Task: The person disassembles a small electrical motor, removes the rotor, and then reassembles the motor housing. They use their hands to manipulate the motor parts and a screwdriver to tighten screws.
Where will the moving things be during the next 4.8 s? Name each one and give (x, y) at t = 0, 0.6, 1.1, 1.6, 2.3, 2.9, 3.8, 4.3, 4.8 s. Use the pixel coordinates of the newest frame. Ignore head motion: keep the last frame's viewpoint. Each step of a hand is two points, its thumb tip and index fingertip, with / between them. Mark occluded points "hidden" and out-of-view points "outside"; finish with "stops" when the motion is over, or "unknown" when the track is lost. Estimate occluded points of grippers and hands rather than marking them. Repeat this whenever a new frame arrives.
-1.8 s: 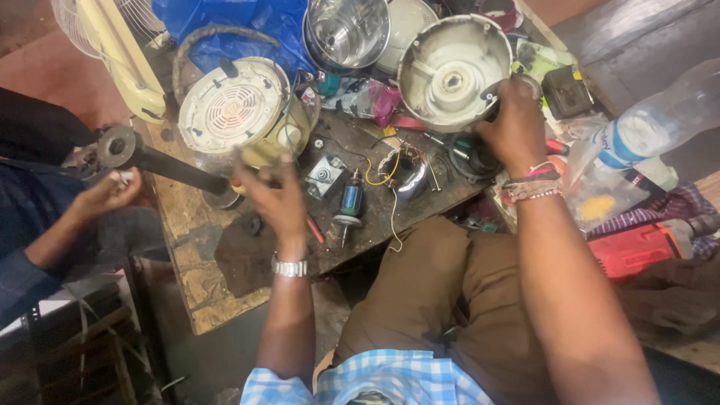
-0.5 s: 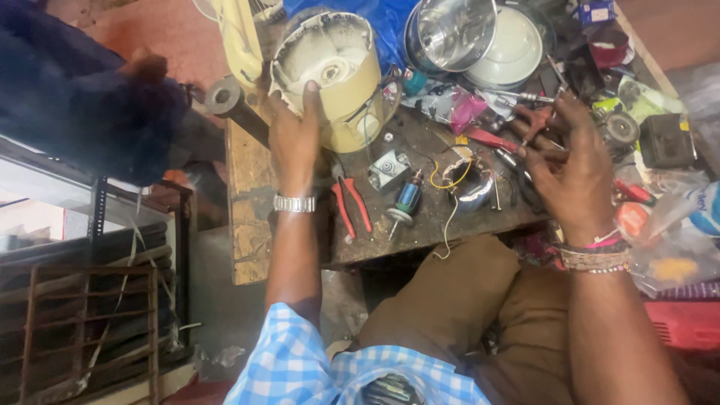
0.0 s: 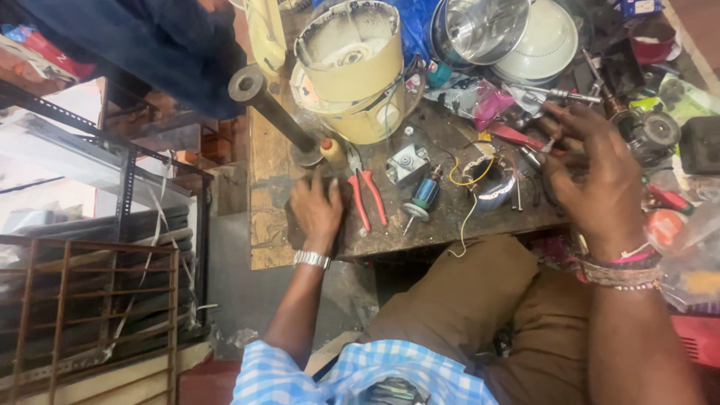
small black round coupler: hidden (331, 202) (333, 187) (359, 179) (357, 159) (347, 120) (329, 52) stops
blue motor rotor with white fan: (424, 196) (424, 196) (424, 196) (424, 196) (424, 196) (424, 196) (427, 189) (427, 174) (504, 146)
left hand: (338, 182)/(320, 167) (347, 206)/(322, 195) (349, 193)/(324, 173) (375, 186)/(352, 161) (361, 159)/(352, 139) (383, 147)/(380, 128) (431, 204)/(417, 178) (433, 178)/(421, 157) (490, 146)/(472, 122)
right hand: (550, 156)/(569, 119) (534, 171)/(549, 133) (532, 175)/(541, 137) (526, 177)/(536, 142) (520, 186)/(528, 154) (539, 180)/(546, 151) (559, 164)/(570, 146) (536, 169)/(548, 150) (503, 177)/(536, 137)

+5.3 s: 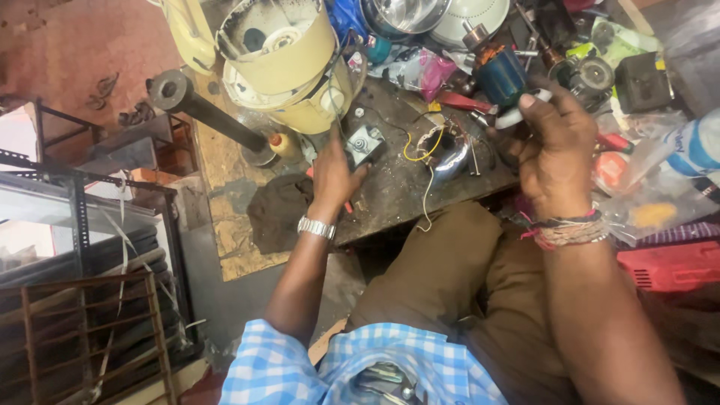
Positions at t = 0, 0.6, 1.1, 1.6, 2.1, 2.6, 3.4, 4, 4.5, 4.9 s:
blue motor rotor with white fan: (502, 79) (508, 75) (471, 94) (369, 194) (377, 189) (364, 189) stops
silver motor bearing bracket: (364, 144) (369, 123) (372, 146) (367, 143) (367, 143) (365, 134) (432, 137) (437, 133) (435, 138) (417, 137)
left hand: (366, 168)/(330, 119) (382, 134)/(337, 106) (385, 154)/(360, 131) (382, 198)/(372, 181) (388, 184)/(371, 178) (371, 154)/(328, 104) (405, 150)/(434, 77) (395, 163)/(386, 121) (463, 167)/(415, 122) (444, 149)/(408, 122)
right hand: (529, 97)/(527, 76) (534, 96)/(536, 76) (488, 117)/(498, 91) (450, 165)/(462, 119) (476, 150)/(488, 124) (439, 144)/(430, 134) (474, 90)/(467, 92) (473, 92)/(474, 87) (496, 99)/(511, 76) (494, 111)/(509, 83)

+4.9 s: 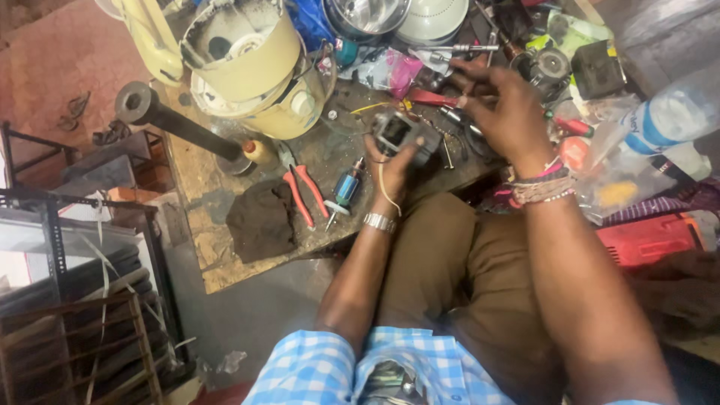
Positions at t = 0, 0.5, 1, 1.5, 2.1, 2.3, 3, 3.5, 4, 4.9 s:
blue motor rotor with white fan: (345, 191) (345, 191) (345, 191) (345, 191) (345, 191) (347, 183) (369, 136) (397, 73) (404, 96) (418, 103)
silver motor bearing bracket: (393, 133) hidden hidden hidden hidden hidden hidden hidden hidden (382, 104)
motor stator with wires: (414, 143) (389, 105) (390, 108) (396, 105) (439, 111) (444, 112) (434, 112) (406, 104) stops
left hand: (419, 142)/(383, 119) (349, 106)/(378, 81) (355, 110)/(389, 91) (366, 113)/(390, 89) (401, 104)/(441, 96) (410, 104)/(448, 97) (399, 109)/(436, 96) (371, 111)/(401, 91) (371, 112)/(399, 93) (390, 115)/(406, 104)
right hand: (462, 101)/(473, 74) (408, 135)/(389, 52) (402, 130)/(381, 63) (404, 133)/(384, 52) (322, 221)/(318, 203) (325, 215)/(322, 202) (315, 188)/(288, 161) (406, 97)/(403, 42) (411, 112)/(412, 78) (421, 130)/(420, 67)

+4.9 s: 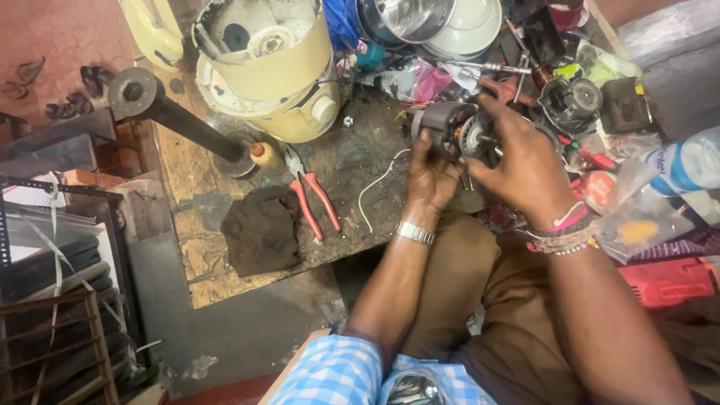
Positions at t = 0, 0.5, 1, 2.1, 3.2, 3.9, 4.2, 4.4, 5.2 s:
blue motor rotor with white fan: (464, 130) (462, 135) (456, 140) (453, 139) (459, 141) (454, 142) (451, 139) (446, 135) (446, 134)
silver motor bearing bracket: (416, 124) (411, 126) (419, 126) (412, 125) (418, 126) (413, 126) (403, 127) (397, 128) (396, 129)
motor stator with wires: (441, 126) (444, 129) (450, 136) (447, 134) (451, 137) (446, 137) (438, 135) (429, 132) (431, 132)
left hand: (425, 137)/(438, 124) (432, 147)/(412, 121) (447, 147)/(413, 125) (439, 143)/(410, 126) (447, 145)/(414, 121) (442, 145)/(412, 127) (430, 141)/(401, 127) (420, 139)/(395, 129) (423, 142)/(394, 131)
right hand: (471, 163)/(484, 99) (474, 161)/(485, 132) (472, 169)/(471, 131) (470, 158)/(461, 135) (475, 166)/(469, 138) (475, 166)/(465, 136) (472, 178)/(469, 134) (477, 168)/(478, 139) (481, 150)/(480, 154)

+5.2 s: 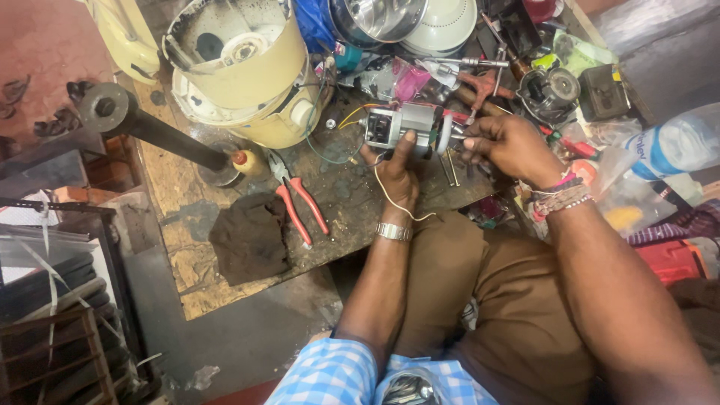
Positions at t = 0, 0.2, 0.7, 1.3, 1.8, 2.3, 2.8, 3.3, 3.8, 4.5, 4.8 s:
motor stator with wires: (416, 128) (413, 128) (408, 129) (406, 128) (402, 128) (405, 131) (399, 129) (399, 137) (396, 133) (400, 134) (402, 135)
round cast metal motor end cover: (550, 92) (550, 92) (554, 91) (561, 69) (476, 137) (464, 138) (449, 134) (428, 142) (433, 140) (443, 140) (439, 139)
left hand: (409, 138)/(380, 129) (406, 138)/(379, 125) (398, 134)/(387, 120) (396, 136)/(389, 125) (395, 134)/(381, 120) (399, 135)/(380, 125) (384, 138)/(396, 118) (376, 138)/(401, 121) (379, 138)/(400, 121) (388, 138)/(402, 123) (385, 141)/(403, 124)
right hand: (467, 143)/(467, 147) (468, 143)/(467, 145) (541, 88)/(586, 61) (558, 87)/(598, 52) (497, 151)/(488, 108) (485, 156)/(480, 113) (452, 156)/(475, 112) (421, 163)/(447, 111) (435, 177)/(457, 110) (450, 169)/(457, 110) (446, 169)/(449, 108)

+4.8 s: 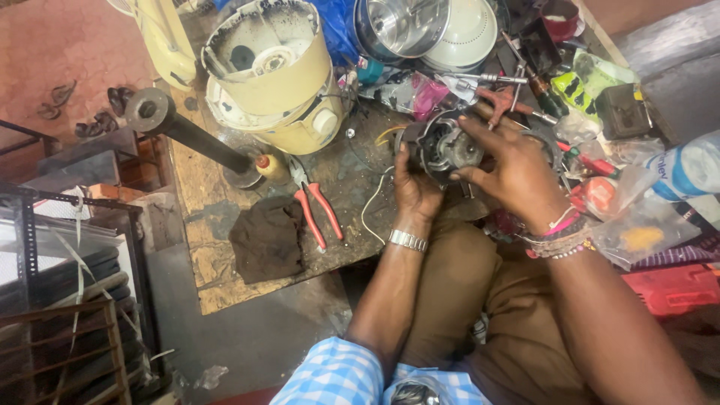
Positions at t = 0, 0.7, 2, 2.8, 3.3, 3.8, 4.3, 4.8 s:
round cast metal motor end cover: (453, 147) (440, 140) stops
left hand: (402, 149)/(420, 134) (408, 154)/(437, 144) (405, 152)/(434, 142) (409, 130)/(418, 118) stops
right hand: (459, 177)/(464, 118) (435, 159)/(451, 106) (428, 151)/(451, 100) (427, 149)/(449, 98) (451, 142)/(470, 96) (596, 112)/(595, 101) (606, 97)/(606, 84) (522, 129)/(516, 111)

